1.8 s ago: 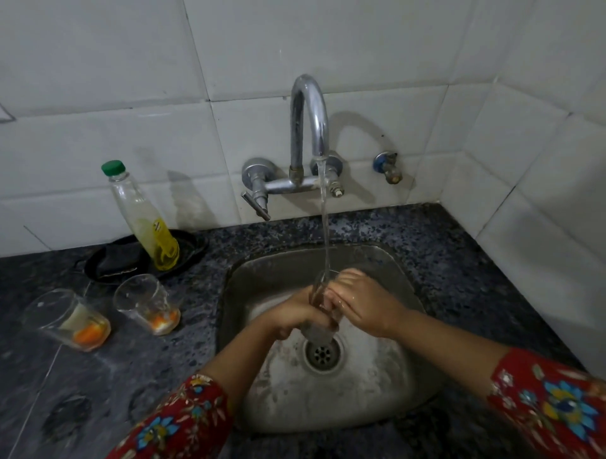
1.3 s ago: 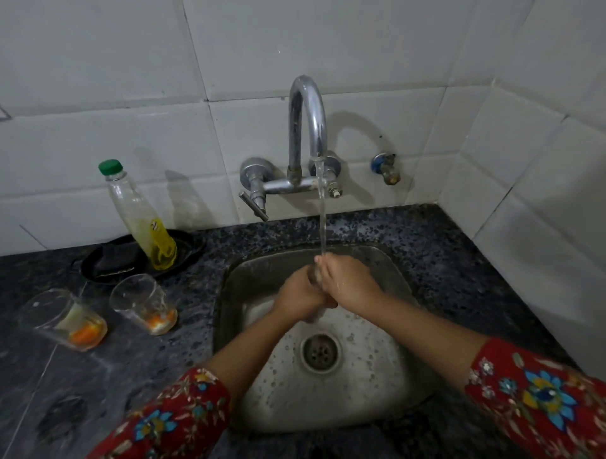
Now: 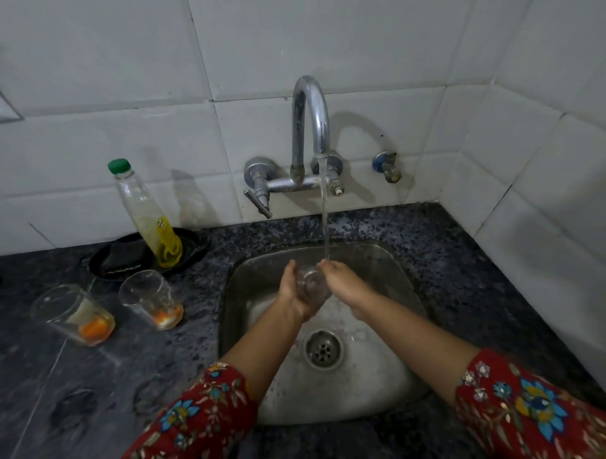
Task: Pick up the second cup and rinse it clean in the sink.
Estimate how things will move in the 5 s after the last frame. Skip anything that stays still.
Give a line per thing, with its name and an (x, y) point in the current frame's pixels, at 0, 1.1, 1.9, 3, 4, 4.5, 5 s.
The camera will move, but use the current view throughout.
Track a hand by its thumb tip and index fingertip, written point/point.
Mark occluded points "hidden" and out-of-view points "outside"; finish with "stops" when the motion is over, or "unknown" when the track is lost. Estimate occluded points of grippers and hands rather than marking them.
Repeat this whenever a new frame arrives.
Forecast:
clear drinking glass: (312, 283) (308, 260) (330, 276) (316, 281) (314, 286) (312, 281) (325, 288)
left hand: (298, 259)/(326, 265) (325, 244)/(323, 252) (342, 256)/(349, 254) (336, 289)/(327, 266) (299, 268)/(331, 282) (309, 264)/(304, 277) (281, 203)/(236, 188)
right hand: (322, 258)/(313, 265) (307, 288)/(319, 273) (318, 280)/(310, 282) (304, 244)/(315, 271) (311, 310)/(316, 267) (314, 314)/(329, 274) (307, 306)/(320, 267)

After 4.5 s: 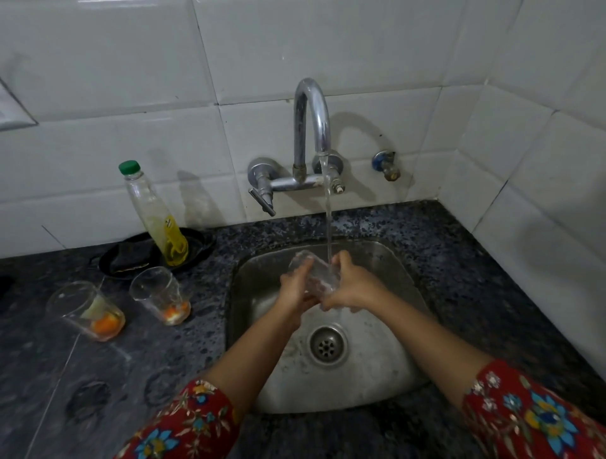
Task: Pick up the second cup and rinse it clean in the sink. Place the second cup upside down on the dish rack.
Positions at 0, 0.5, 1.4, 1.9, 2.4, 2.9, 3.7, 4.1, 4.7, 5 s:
clear drinking glass: (315, 275) (328, 281) (344, 271) (341, 281) (275, 274) outside outside outside outside outside
left hand: (312, 258)/(308, 272) (285, 199)/(241, 187) (310, 276)/(311, 261) (319, 299)/(316, 287) (221, 290)/(224, 277) outside outside outside outside outside
right hand: (318, 306)/(332, 268) (311, 298)/(323, 262) (336, 291)/(363, 250) (321, 298)/(343, 255) (270, 266)/(284, 259) outside outside outside outside outside

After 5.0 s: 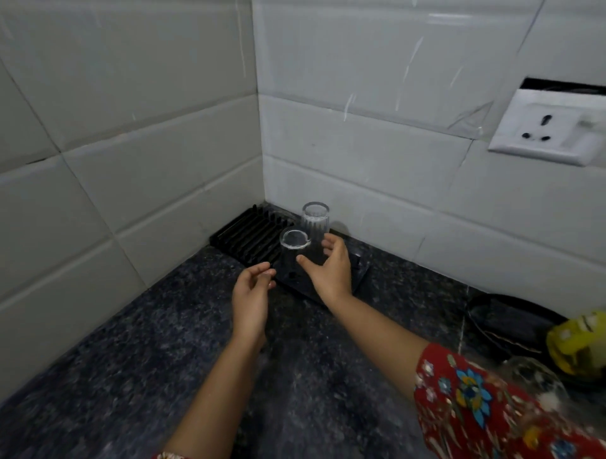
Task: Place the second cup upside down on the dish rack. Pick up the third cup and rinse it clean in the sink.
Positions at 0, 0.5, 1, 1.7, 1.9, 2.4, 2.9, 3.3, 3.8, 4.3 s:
left hand: (270, 271)/(271, 263) (505, 368)/(513, 352) outside outside outside outside outside outside outside outside
right hand: (298, 255)/(320, 238) (564, 359)/(556, 355) outside outside outside outside outside outside outside outside

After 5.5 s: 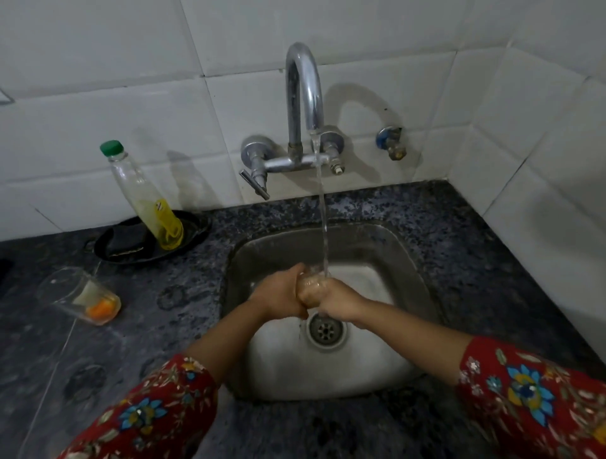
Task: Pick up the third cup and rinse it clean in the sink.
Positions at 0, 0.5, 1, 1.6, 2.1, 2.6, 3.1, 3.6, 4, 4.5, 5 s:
clear drinking glass: (312, 287) (297, 289) (327, 265) (318, 268) (325, 253) (320, 255) (324, 256) (315, 266) (311, 264) (321, 287) (318, 284)
left hand: (308, 315)/(309, 276) (284, 309)/(288, 272) (331, 285)/(328, 261) (325, 299)/(330, 264) (338, 271)/(332, 263) (336, 277)/(320, 255) (342, 281)/(328, 254) (330, 279)/(334, 257) (329, 272)/(332, 255) (346, 289)/(333, 255) (305, 263)/(331, 275)
right hand: (316, 304)/(303, 299) (313, 317)/(292, 295) (326, 282)/(319, 294) (337, 275)/(330, 278) (321, 247)/(320, 256) (315, 239)/(314, 256) (321, 244)/(322, 259) (323, 240)/(318, 254) (313, 231)/(312, 250) (317, 227)/(319, 258) (319, 259)/(311, 258)

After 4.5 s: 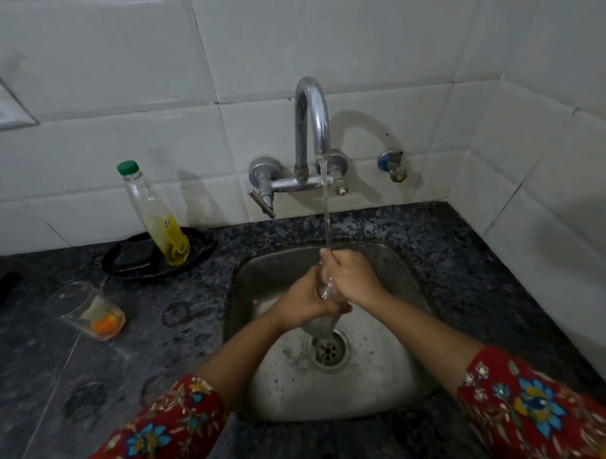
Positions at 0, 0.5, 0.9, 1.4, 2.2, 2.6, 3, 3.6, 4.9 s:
clear drinking glass: (325, 305) (321, 302) (323, 268) (312, 268) (335, 283) (314, 280) (322, 272) (317, 281) (337, 288)
left hand: (349, 307)/(336, 273) (308, 281)/(334, 293) (314, 250)/(336, 257) (321, 253)/(330, 259) (334, 255)/(346, 258) (328, 287)/(335, 270) (344, 279)/(339, 261) (333, 286)/(338, 270) (297, 246)/(269, 207)
right hand: (321, 246)/(323, 276) (322, 277)/(314, 275) (325, 278)/(321, 247) (305, 293)/(307, 289) (322, 290)/(316, 297) (333, 255)/(327, 249) (325, 242)/(327, 256) (317, 247)/(324, 261) (322, 302)/(324, 259)

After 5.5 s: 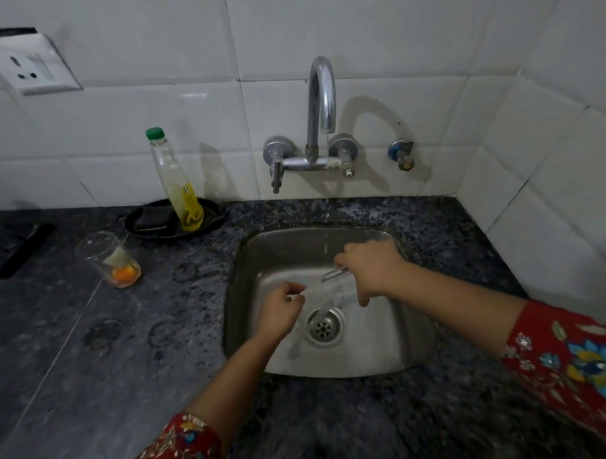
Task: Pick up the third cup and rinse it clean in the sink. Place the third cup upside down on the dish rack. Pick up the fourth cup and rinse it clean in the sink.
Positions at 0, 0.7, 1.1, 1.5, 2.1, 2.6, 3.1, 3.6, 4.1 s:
clear drinking glass: (343, 284) (279, 254) (30, 210) outside outside outside outside stops
clear drinking glass: (110, 259) (110, 259) (110, 259) (110, 259) (110, 259) (110, 259) (110, 259) (111, 260) (135, 256)
left hand: (299, 294)/(303, 286) (210, 266)/(213, 254) outside outside outside outside outside (38, 263)/(46, 255) (71, 266)/(72, 252)
right hand: (363, 300)/(340, 261) (270, 259)/(277, 250) (19, 207)/(28, 205) outside/(11, 199) outside outside outside (91, 275)/(133, 226) (105, 270)/(137, 240)

